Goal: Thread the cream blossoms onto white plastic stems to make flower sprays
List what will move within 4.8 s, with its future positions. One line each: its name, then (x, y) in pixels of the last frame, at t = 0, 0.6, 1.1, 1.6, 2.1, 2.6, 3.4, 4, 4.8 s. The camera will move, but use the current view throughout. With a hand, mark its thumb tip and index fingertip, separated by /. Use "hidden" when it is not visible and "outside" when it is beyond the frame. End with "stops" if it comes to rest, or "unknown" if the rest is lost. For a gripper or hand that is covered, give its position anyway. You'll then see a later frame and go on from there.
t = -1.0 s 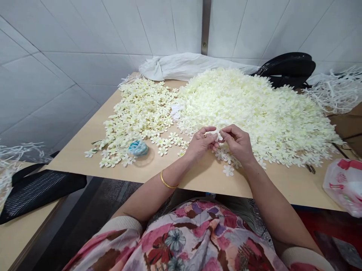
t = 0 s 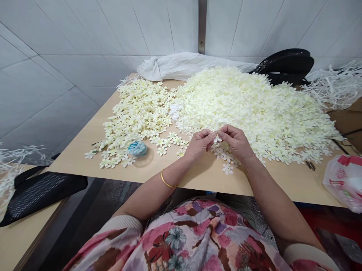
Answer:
small stack of cream blossoms: (217, 138) (218, 134) (218, 134) (218, 137) (219, 134) (217, 133) (219, 129) (219, 132) (213, 136)
left hand: (219, 132)/(213, 141) (221, 136)/(214, 138) (218, 132)/(215, 135) (220, 133)/(214, 139) (218, 133)/(211, 136) (218, 132)/(211, 134) (218, 133)/(210, 136) (221, 135)/(215, 136) (200, 118)/(213, 125)
right hand: (217, 132)/(220, 138) (222, 127)/(223, 135) (220, 129)/(222, 136) (218, 131)/(222, 136) (224, 127)/(225, 135) (219, 131)/(223, 137) (233, 123)/(231, 130) (226, 128)/(222, 129) (217, 134)/(215, 131)

